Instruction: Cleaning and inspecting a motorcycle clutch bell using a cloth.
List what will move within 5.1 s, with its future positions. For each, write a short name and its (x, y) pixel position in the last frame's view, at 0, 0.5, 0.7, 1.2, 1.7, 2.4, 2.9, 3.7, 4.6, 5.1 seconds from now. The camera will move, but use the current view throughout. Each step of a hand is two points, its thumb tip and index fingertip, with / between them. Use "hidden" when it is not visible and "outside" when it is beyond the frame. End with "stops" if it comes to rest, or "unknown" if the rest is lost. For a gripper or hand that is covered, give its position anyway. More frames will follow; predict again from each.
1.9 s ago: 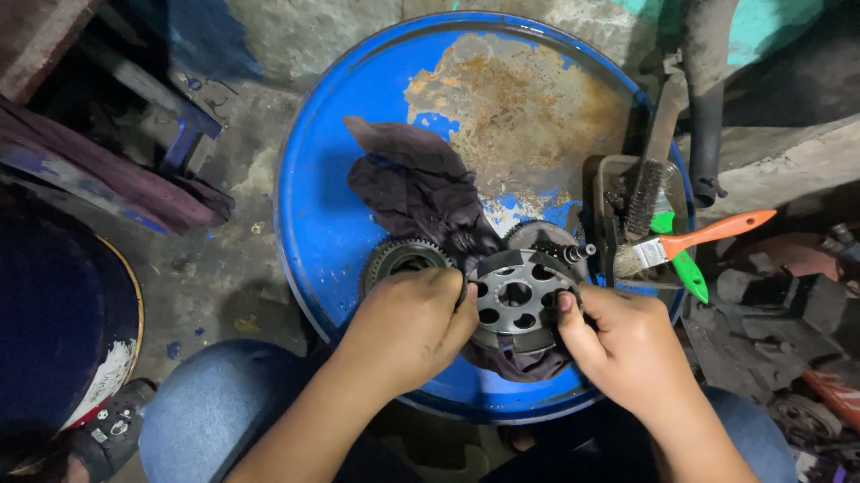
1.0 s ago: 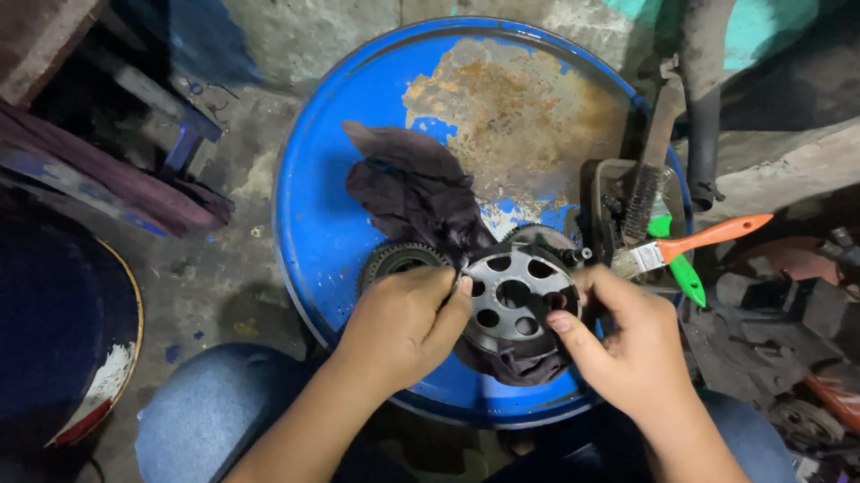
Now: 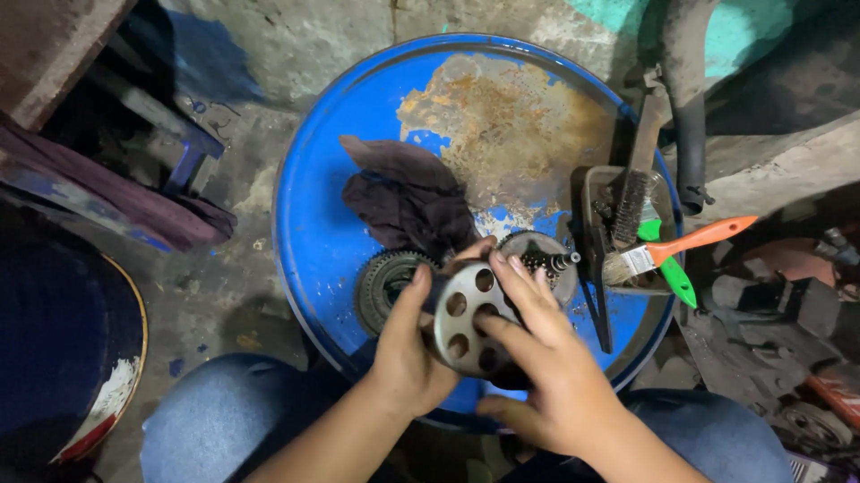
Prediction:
round metal clutch bell with holes: (481, 318) (484, 360) (490, 366) (571, 378) (560, 386) (462, 293) (522, 337) (489, 322) (473, 309) (507, 297)
left hand: (425, 269)/(490, 245) (457, 300)/(519, 271) (455, 315)/(512, 275) (584, 462)/(583, 291) (594, 445)/(606, 408) (411, 253)/(476, 231) (484, 316)/(553, 297) (462, 274)/(525, 252) (417, 257)/(490, 228) (473, 263)/(497, 219)
right hand: (472, 407)/(477, 322) (445, 441)/(480, 314) (460, 453)/(485, 316) (654, 344)/(601, 252) (708, 271)/(612, 210) (532, 303)/(531, 285) (499, 364)/(556, 320) (470, 450)/(484, 305) (474, 376)/(546, 237) (506, 312)/(523, 233)

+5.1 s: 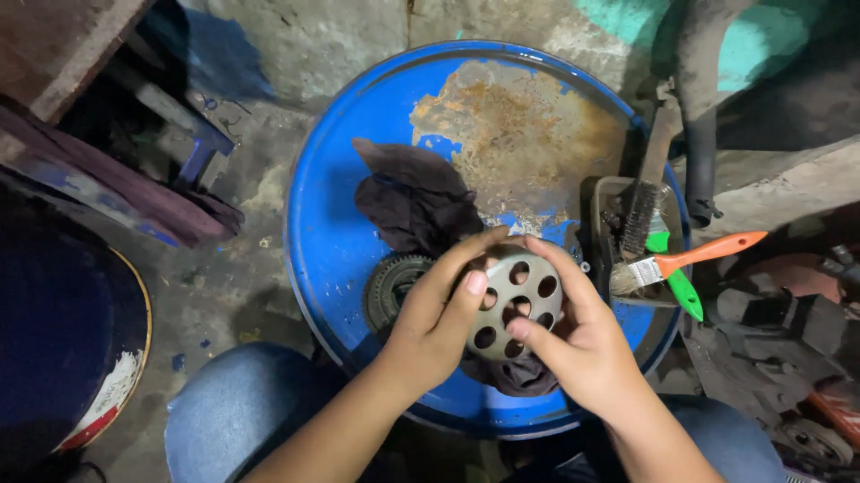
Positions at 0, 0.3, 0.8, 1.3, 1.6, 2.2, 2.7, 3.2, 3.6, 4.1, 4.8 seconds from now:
round metal clutch bell with holes: (513, 307) (511, 294) (505, 262) (524, 265) (473, 233) (457, 233) (452, 229) (459, 233) stops
dark purple cloth: (430, 215) (430, 215) (430, 215) (430, 215) (430, 215) (490, 322) (488, 321) (492, 323) (500, 323) stops
left hand: (482, 274)/(506, 230) (497, 261)/(506, 222) (467, 211)/(495, 203) (504, 249)/(512, 192) (431, 227)/(438, 171) (394, 218)/(432, 175) (389, 208)/(428, 171) (395, 210)/(436, 174) (397, 208)/(439, 174) stops
right hand: (511, 323)/(530, 245) (545, 268)/(531, 229) (542, 289)/(543, 237) (577, 271)/(565, 232) (557, 298)/(554, 272) (511, 297)/(506, 274) (515, 293)/(518, 288) (522, 301)/(510, 277) (545, 284)/(528, 276) (596, 264)/(560, 261) (563, 286)/(550, 273)

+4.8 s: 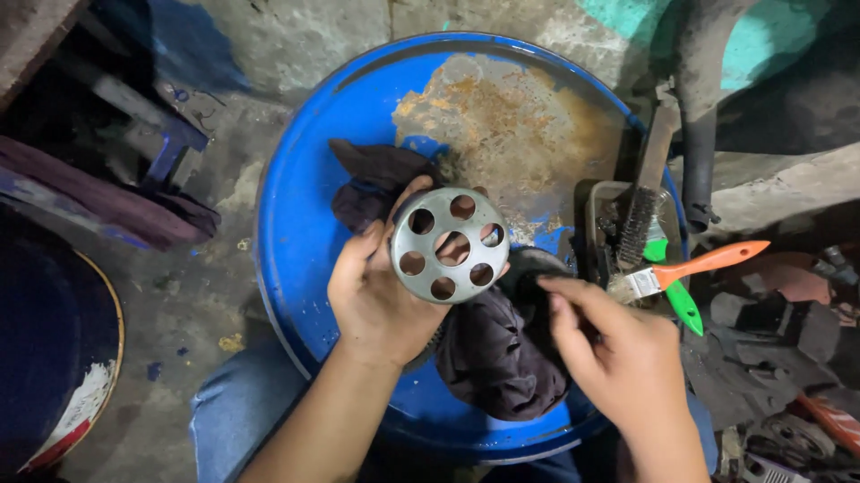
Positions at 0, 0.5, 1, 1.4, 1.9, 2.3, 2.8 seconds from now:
left hand: (376, 226)/(428, 184) (373, 221)/(423, 180) (380, 223)/(430, 182) (390, 231)/(438, 186) (398, 230)/(435, 188) (399, 225)/(431, 187) (394, 231)/(430, 186)
right hand: (559, 303)/(544, 288) (543, 308)/(539, 307) (591, 286)/(582, 298) (578, 306)/(549, 279) (517, 321)/(513, 265) (521, 315)/(514, 265) (516, 319)/(507, 267)

